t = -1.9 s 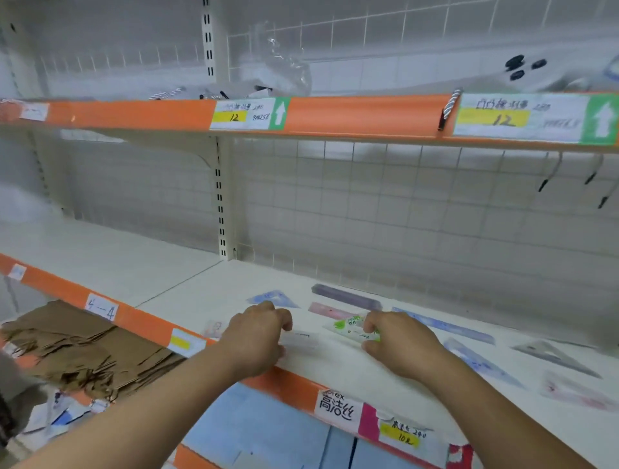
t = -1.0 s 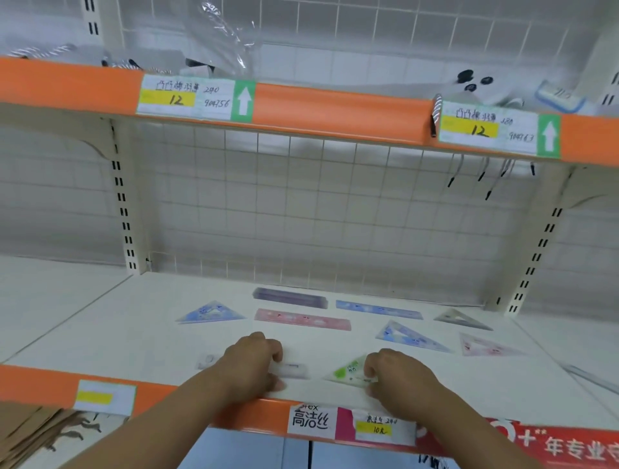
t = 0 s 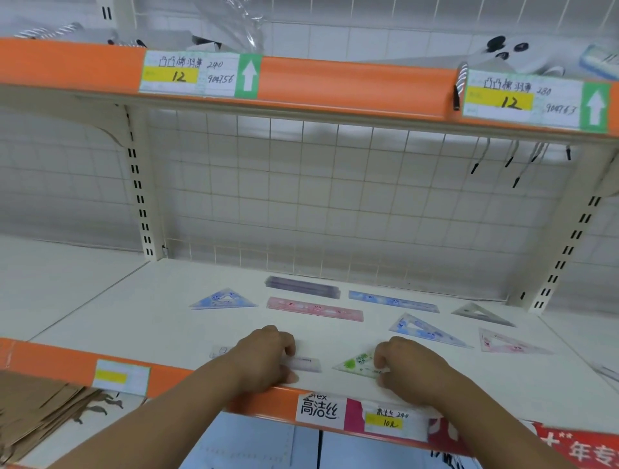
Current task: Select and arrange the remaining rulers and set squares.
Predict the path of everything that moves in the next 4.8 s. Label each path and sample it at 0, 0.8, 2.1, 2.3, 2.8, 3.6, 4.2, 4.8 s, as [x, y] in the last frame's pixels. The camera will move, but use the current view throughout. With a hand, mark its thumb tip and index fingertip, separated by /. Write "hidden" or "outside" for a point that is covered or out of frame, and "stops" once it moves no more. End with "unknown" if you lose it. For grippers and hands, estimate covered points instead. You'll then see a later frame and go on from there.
clear straight ruler: [267, 360] [286, 367] [255, 361] [259, 362] [257, 358] [256, 350] [260, 353] [293, 301]
left hand: [298, 371]/[297, 348] [301, 369]/[302, 346] [230, 361]/[208, 346] [231, 363]/[209, 344] [232, 364]/[212, 341] [232, 363]/[214, 340] [237, 364]/[230, 334] [264, 345]/[251, 321]
right hand: [381, 367]/[374, 359] [381, 369]/[374, 359] [301, 365]/[311, 361] [306, 361]/[303, 348] [297, 362]/[299, 351] [297, 356]/[291, 340] [284, 356]/[286, 338] [315, 301]/[310, 296]

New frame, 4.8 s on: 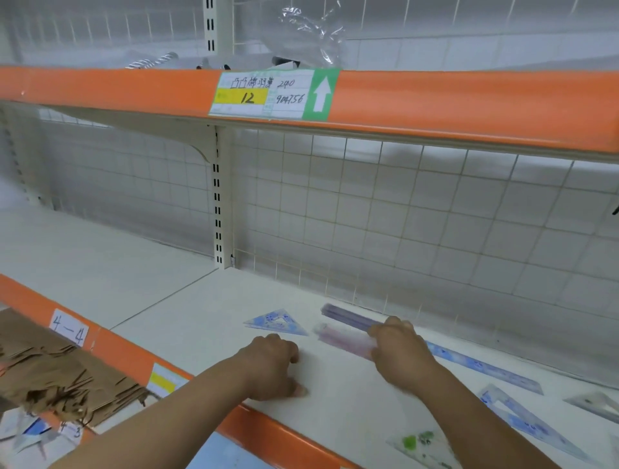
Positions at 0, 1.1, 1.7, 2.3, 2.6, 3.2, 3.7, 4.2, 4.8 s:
clear straight ruler: [348, 339] [353, 317] [362, 321] stops
green patterned set square: [426, 448] [426, 448] [426, 448] [428, 446] [428, 433] [339, 369] [334, 368] [338, 372] [341, 374]
left hand: [309, 388]/[300, 353] [286, 390]/[276, 358] [332, 412]/[310, 386] [364, 435]/[340, 406] [354, 436]/[335, 407] [302, 406]/[281, 392] [301, 404]/[280, 395] [312, 385]/[302, 384] [467, 463]/[447, 455]
right hand: [374, 345]/[369, 337] [365, 323]/[373, 312] [429, 406]/[442, 424] [442, 460]/[449, 452] [432, 457]/[443, 434] [343, 380]/[346, 363] [342, 372]/[339, 364] [358, 382]/[364, 377] outside

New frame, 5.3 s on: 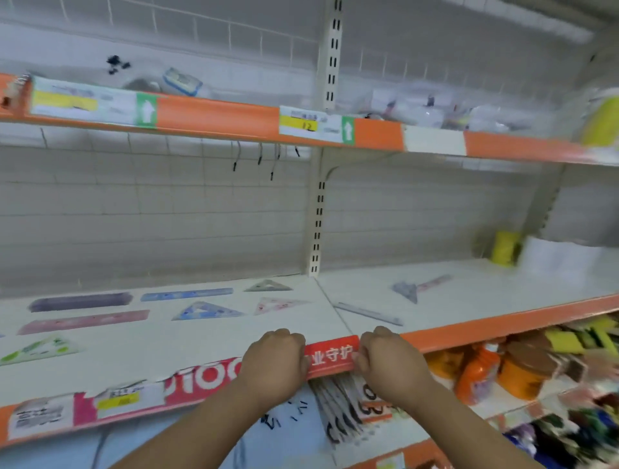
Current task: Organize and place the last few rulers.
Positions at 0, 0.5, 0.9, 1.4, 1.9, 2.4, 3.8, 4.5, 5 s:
pink straight ruler: [433, 282] [433, 282] [433, 282] [430, 284] [425, 291] [432, 287] [430, 279] [418, 288] [387, 300]
clear set square: [411, 295] [411, 295] [411, 295] [410, 297] [408, 299] [407, 300] [408, 289] [406, 295] [380, 315]
left hand: [309, 350]/[300, 353] [402, 324]/[389, 323] [405, 290]/[397, 288] [418, 284]/[390, 286] [418, 296]/[389, 287] [417, 297]/[390, 288] [411, 291]/[393, 278] [410, 301]/[389, 280] [387, 324]/[360, 295]
right hand: [356, 345]/[366, 353] [446, 337]/[457, 346] [467, 298]/[471, 306] [445, 279]/[438, 274] [439, 283]/[431, 280] [444, 285]/[447, 280] [442, 278]/[435, 276] [432, 282]/[425, 284] [402, 293]/[391, 293]

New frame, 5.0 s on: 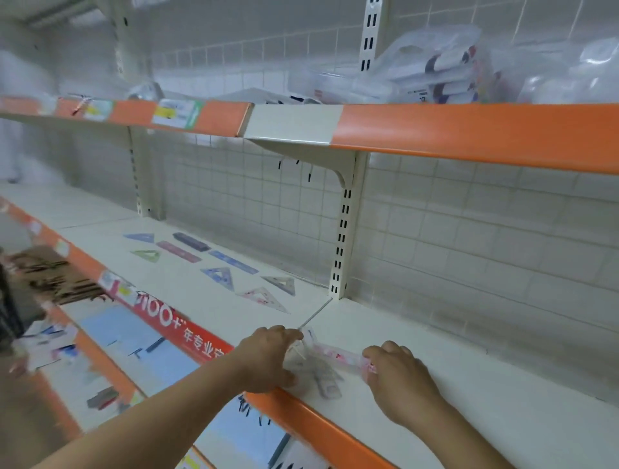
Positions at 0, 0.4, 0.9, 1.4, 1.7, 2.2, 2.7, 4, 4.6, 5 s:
pink straight ruler: [343, 359] [224, 332] [129, 291] [128, 256] [141, 255] [143, 268] [143, 271] [141, 271] [147, 265] [162, 251]
clear set square: [302, 361] [172, 329] [73, 297] [86, 254] [106, 248] [116, 252] [116, 255] stops
left hand: [296, 374]/[302, 326] [170, 341]/[183, 297] [68, 308]/[88, 269] [82, 261]/[98, 237] [98, 253]/[118, 235] [110, 258]/[135, 246] [105, 264]/[137, 250] [101, 256]/[124, 248] [101, 257]/[123, 250] [102, 255]/[125, 245]
right hand: [363, 361]/[358, 354] [239, 336]/[241, 323] [134, 295]/[146, 283] [129, 258]/[140, 250] [139, 254]/[148, 250] [140, 266]/[149, 269] [140, 270]/[148, 267] [146, 272]/[141, 265] [141, 267]/[152, 256] [158, 252]/[168, 247]

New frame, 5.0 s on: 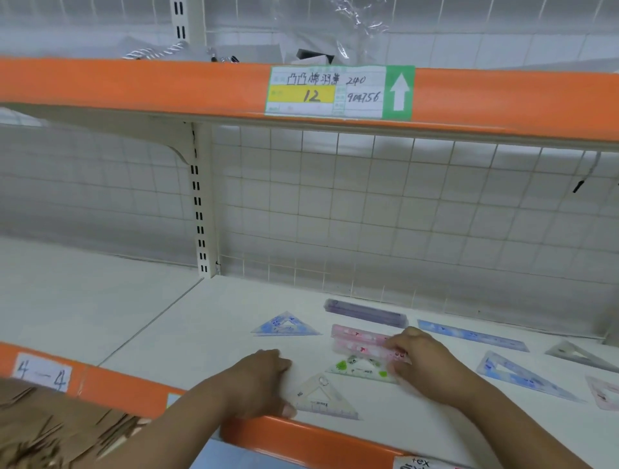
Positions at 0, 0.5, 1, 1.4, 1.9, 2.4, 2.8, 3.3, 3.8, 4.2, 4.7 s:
pink straight ruler: [372, 350] [363, 335] [363, 335] [385, 340] stops
clear set square: [323, 399] [323, 399] [323, 399] [318, 398] [314, 394] [311, 391] [310, 392] [309, 394] [311, 389] [308, 385] [317, 385]
left hand: [301, 403]/[295, 357] [296, 406]/[292, 348] [295, 406]/[290, 347] [296, 406]/[291, 348] [299, 402]/[294, 353] [293, 410]/[282, 387] [294, 398]/[277, 392] stops
right hand: [386, 358]/[378, 340] [378, 340]/[382, 346] [374, 339]/[382, 345] [314, 393]/[314, 388] [317, 406]/[324, 369] [316, 404]/[336, 400] [316, 404]/[329, 394] [323, 404]/[331, 400] [315, 408]/[320, 358] [334, 392]/[323, 346] [328, 397]/[329, 348]

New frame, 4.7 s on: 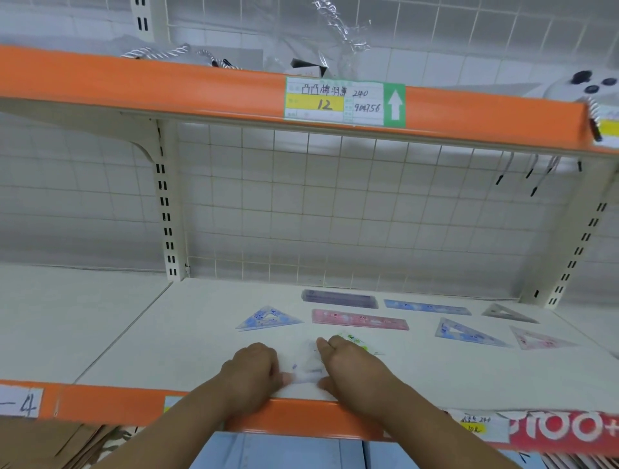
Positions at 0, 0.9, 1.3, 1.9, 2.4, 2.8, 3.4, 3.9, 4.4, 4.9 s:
clear set square: [309, 366] [386, 353] [477, 347] [515, 328] [493, 309] [498, 310] [497, 311] [501, 312] stops
left hand: [294, 374]/[276, 378] [349, 362]/[340, 352] [456, 360]/[439, 348] [514, 353]/[488, 338] [494, 337]/[478, 327] [489, 335]/[473, 325] [492, 337]/[476, 326] [526, 346]/[509, 335] [593, 359]/[566, 345] outside
right hand: [322, 374]/[317, 331] [403, 365]/[402, 335] [502, 356]/[491, 332] [537, 333]/[525, 317] [510, 312]/[504, 304] [503, 316]/[523, 310] [508, 312]/[502, 304] [552, 319]/[549, 327] [614, 351]/[614, 360] outside

